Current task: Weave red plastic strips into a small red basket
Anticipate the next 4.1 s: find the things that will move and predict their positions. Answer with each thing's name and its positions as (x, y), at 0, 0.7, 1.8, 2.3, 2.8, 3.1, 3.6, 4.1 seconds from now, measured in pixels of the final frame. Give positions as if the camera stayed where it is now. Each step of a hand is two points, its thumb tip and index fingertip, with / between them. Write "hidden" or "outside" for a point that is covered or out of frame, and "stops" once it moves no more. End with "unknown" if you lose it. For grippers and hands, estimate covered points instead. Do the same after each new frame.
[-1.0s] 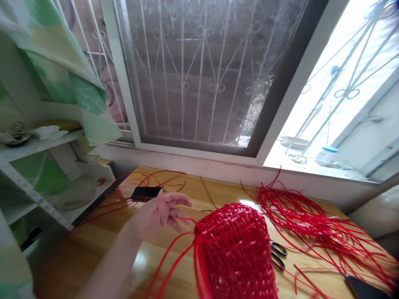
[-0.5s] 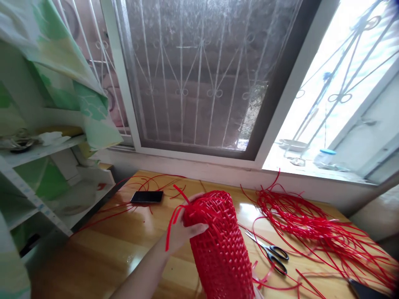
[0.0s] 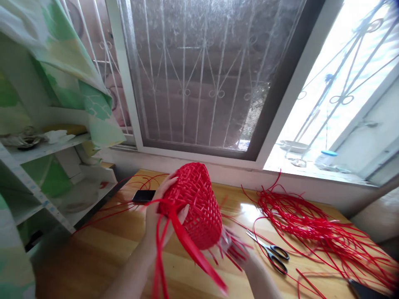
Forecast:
red woven basket: (195, 208) (196, 226) (184, 221) (185, 220) (184, 225) stops
left hand: (187, 203)/(181, 180) (200, 257)/(194, 207) (192, 242)/(195, 222) (196, 248)/(196, 218) (193, 232)/(180, 202) (193, 231)/(181, 200) (193, 229)/(171, 192) (194, 247)/(180, 199)

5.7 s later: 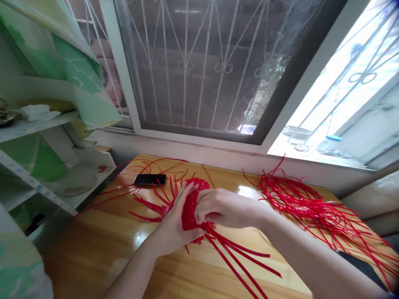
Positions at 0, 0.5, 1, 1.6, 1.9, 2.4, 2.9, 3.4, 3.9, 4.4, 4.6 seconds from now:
right hand: (204, 217)/(205, 230) (201, 226)/(198, 225) (197, 226)/(201, 212) (197, 209)/(204, 204) (219, 203)/(218, 203) (219, 265)/(213, 248) (214, 233)/(210, 209) (201, 191)/(203, 200) (197, 192)/(188, 196) (215, 196)/(204, 196) (210, 202)/(206, 205)

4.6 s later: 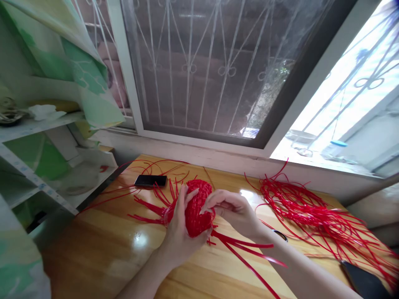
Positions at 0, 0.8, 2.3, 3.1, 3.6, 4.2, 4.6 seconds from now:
right hand: (211, 207)/(207, 210) (218, 215)/(214, 215) (202, 213)/(201, 226) (208, 208)/(204, 216) (207, 212)/(203, 222) (208, 216)/(203, 223) (202, 214)/(201, 224)

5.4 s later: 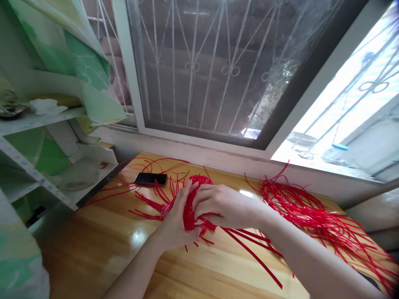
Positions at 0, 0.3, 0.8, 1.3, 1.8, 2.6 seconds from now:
red woven basket: (194, 206) (193, 205) (193, 203) (193, 202) (195, 200) (195, 197)
left hand: (200, 225)/(189, 182) (199, 222)/(188, 179) (198, 213)/(188, 173) (198, 210)/(189, 175) (209, 221)/(186, 180) (203, 208)/(187, 179)
right hand: (203, 215)/(198, 225) (210, 216)/(204, 227) (208, 216)/(206, 225) (203, 209)/(203, 215) (223, 213)/(212, 217) (217, 206)/(198, 198)

